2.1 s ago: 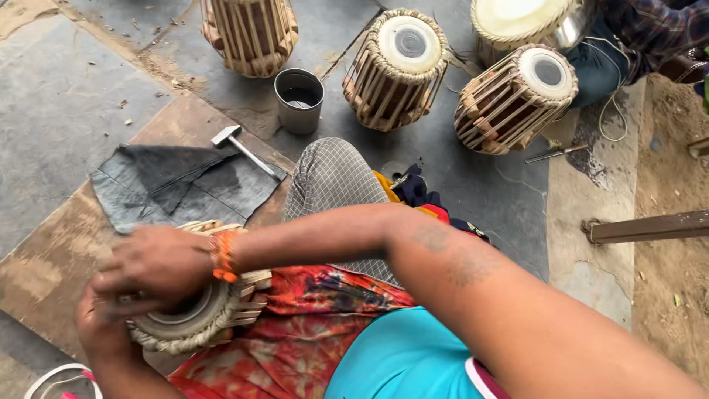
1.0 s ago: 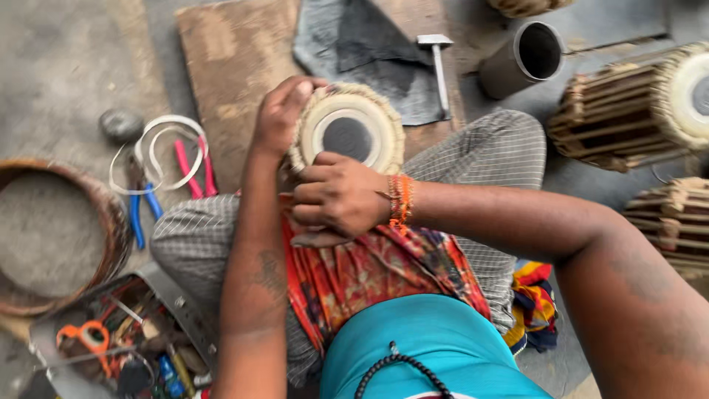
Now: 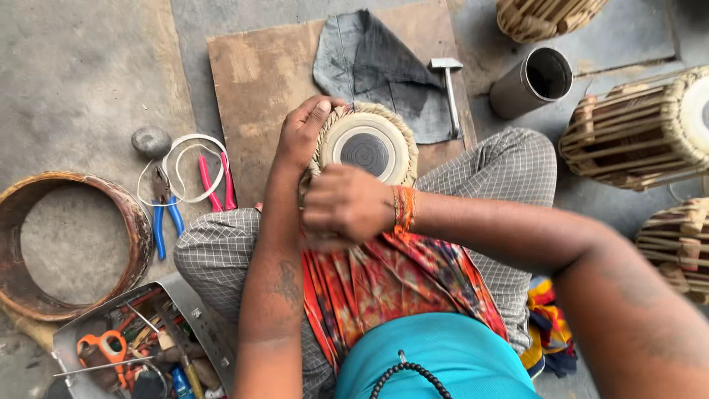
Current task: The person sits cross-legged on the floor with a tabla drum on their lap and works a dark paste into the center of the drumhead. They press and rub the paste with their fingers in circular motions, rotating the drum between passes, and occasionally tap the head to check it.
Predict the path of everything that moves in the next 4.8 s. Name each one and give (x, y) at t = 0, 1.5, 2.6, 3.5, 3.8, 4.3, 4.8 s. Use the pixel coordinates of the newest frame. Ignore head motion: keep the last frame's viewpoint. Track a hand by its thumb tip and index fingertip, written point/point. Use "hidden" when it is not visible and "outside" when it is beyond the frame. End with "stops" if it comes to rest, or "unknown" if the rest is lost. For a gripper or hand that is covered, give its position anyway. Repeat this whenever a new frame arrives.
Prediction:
small tabla drum with black center: (363, 155) (350, 159) (329, 158) (339, 176) (337, 172) (332, 161) (347, 167)
thin bidi cigarette: hidden hidden hidden (293, 101) (288, 94) (338, 120) (333, 88)
left hand: (323, 104)/(338, 108) (350, 106)/(353, 100) (375, 125)/(362, 114) (364, 113)/(349, 129) (357, 117)/(344, 118) (384, 123)/(370, 118) (393, 106)/(378, 104)
right hand: (320, 196)/(319, 180) (352, 106)/(348, 87) (339, 92)/(334, 95) (348, 115)/(339, 113) (348, 108)/(342, 110) (352, 101)/(346, 104) (361, 97)/(352, 96)

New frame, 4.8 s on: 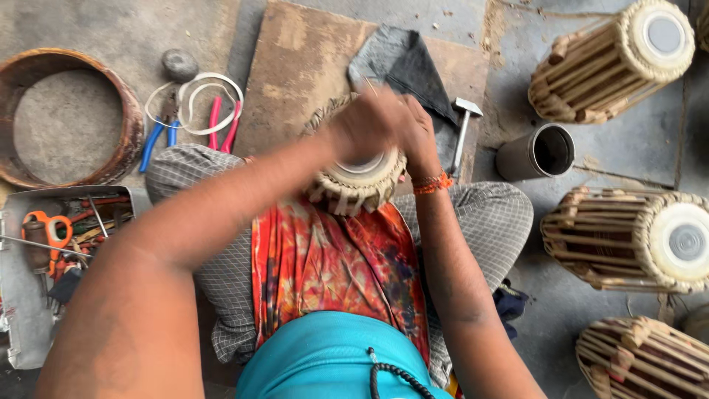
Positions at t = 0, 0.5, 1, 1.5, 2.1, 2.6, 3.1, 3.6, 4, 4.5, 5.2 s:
small tabla drum with black center: (354, 164) (360, 164) (354, 146) (357, 162) (356, 160) (353, 156) (346, 154) (346, 154) (346, 154) (349, 148) (354, 151)
smooth black polishing stone: hidden hidden hidden hidden hidden (272, 103) (308, 97) (309, 90) (306, 98) (278, 122) (290, 126)
thin bidi cigarette: (370, 86) (345, 95) (356, 80) (366, 66) (342, 72) hidden hidden hidden hidden hidden hidden
left hand: (417, 124)/(405, 116) (404, 138)/(390, 132) (432, 160)/(417, 152) (420, 140)/(399, 134) (391, 106)/(380, 103) (268, 45)/(269, 56) (312, 56)/(310, 68) (312, 59)/(311, 70) (327, 66)/(328, 76) (316, 112)/(311, 119) (325, 121)/(343, 102)
right hand: (392, 107)/(385, 103) (400, 108)/(387, 109) (401, 111)/(390, 111) (404, 107)/(391, 109) (401, 107)/(387, 108) (387, 174)/(404, 132) (378, 219)/(417, 154) (393, 217)/(404, 148) (433, 199)/(439, 151) (366, 170)/(375, 127) (394, 195)/(399, 144)

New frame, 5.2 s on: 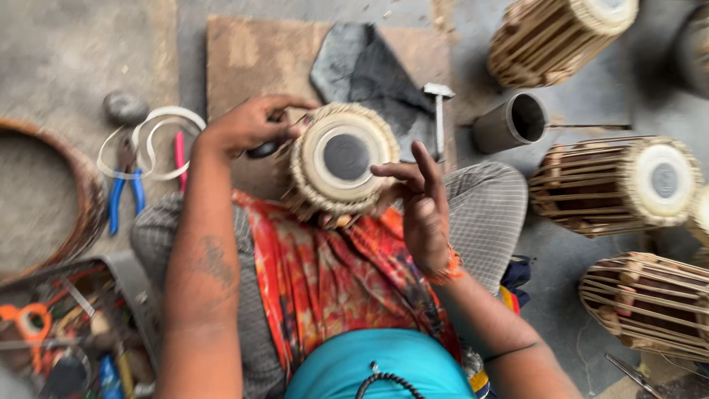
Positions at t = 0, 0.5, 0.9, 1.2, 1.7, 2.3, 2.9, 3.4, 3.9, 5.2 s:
smooth black polishing stone: (263, 147) (249, 156) (256, 152) (258, 149) (249, 150) (249, 144) (252, 143) (251, 143) (257, 119) hidden
grey cloth stained with black paste: (371, 75) (371, 75) (371, 75) (371, 75) (371, 75) (371, 75) (371, 75) (371, 75) (371, 75) (360, 90)
left hand: (299, 136)/(312, 111) (290, 152)/(286, 142) (298, 144)/(304, 124) (300, 144)/(301, 130) (292, 139)/(296, 125) (292, 135)/(296, 121) (293, 132)/(294, 120) (295, 130)/(294, 119) (274, 83)/(273, 94) (290, 148)/(279, 124)
right hand: (394, 200)/(386, 147) (389, 171)/(400, 126) (374, 206)/(378, 160) (354, 205)/(347, 165) (375, 217)/(389, 152) (352, 238)/(351, 180) (360, 239)/(354, 193) (362, 229)/(369, 168) (358, 211)/(354, 154) (376, 111)/(378, 88)

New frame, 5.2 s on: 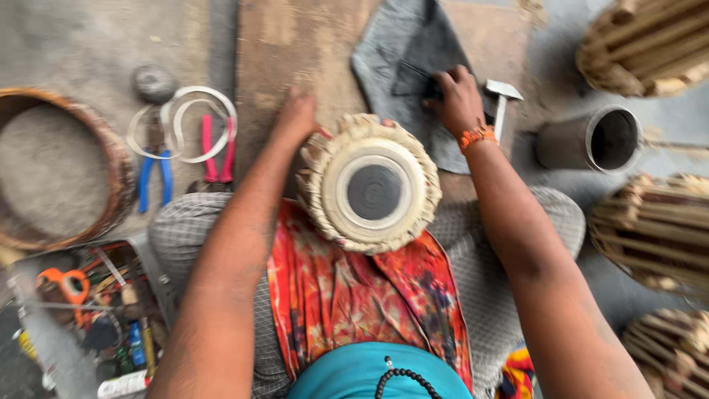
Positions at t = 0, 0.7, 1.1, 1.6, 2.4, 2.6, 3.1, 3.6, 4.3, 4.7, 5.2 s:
grey cloth stained with black paste: (412, 72) (432, 80) (430, 83) (435, 75) (429, 110) stops
left hand: (327, 128)/(318, 99) (312, 107)/(313, 95) (311, 116)/(316, 94) (322, 111)/(320, 93) (347, 66)/(330, 55) (357, 115)/(361, 101) (377, 224)/(354, 166) (378, 238)/(371, 165) (407, 114)/(410, 84) (403, 113)/(406, 107) (404, 106)/(398, 101)
right hand: (428, 97)/(434, 70) (470, 65)/(483, 38) (451, 112)/(464, 68) (437, 110)/(455, 80) (496, 65)/(482, 72) (502, 69)/(487, 79) (491, 108)/(480, 112) (509, 120)/(496, 123) (394, 230)/(397, 183) (385, 244)/(385, 188) (384, 239)/(389, 186)

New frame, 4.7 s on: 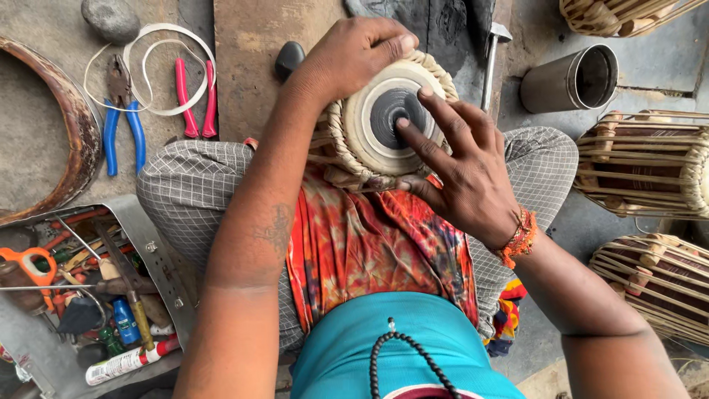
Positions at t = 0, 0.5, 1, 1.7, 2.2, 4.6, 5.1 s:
left hand: (407, 46)/(405, 42) (408, 37)/(398, 35) (401, 35)/(391, 1) (403, 45)/(400, 42) (387, 43)/(361, 21) unknown
right hand: (396, 183)/(398, 122) (395, 178)/(400, 121) (407, 167)/(410, 111) (395, 175)/(399, 119) (404, 172)/(409, 113) (406, 179)/(408, 124) (395, 183)/(402, 123)

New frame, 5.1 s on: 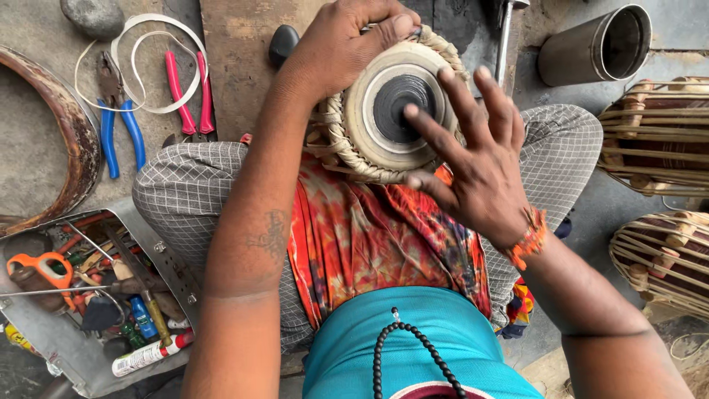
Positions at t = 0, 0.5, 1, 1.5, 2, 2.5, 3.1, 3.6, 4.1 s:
left hand: (399, 33)/(400, 30) (404, 28)/(397, 30) (410, 30)/(408, 4) (410, 29)/(399, 32) (404, 30)/(397, 4) (402, 29)/(409, 19) (381, 20)/(371, 10) (397, 26)/(408, 14) (384, 19)/(383, 13)
right hand: (398, 176)/(404, 110) (401, 176)/(405, 112) (406, 184)/(403, 117) (400, 181)/(402, 114) (406, 179)/(404, 115) (398, 181)/(398, 118) (403, 162)/(411, 101) (396, 177)/(396, 115) (399, 164)/(408, 102)

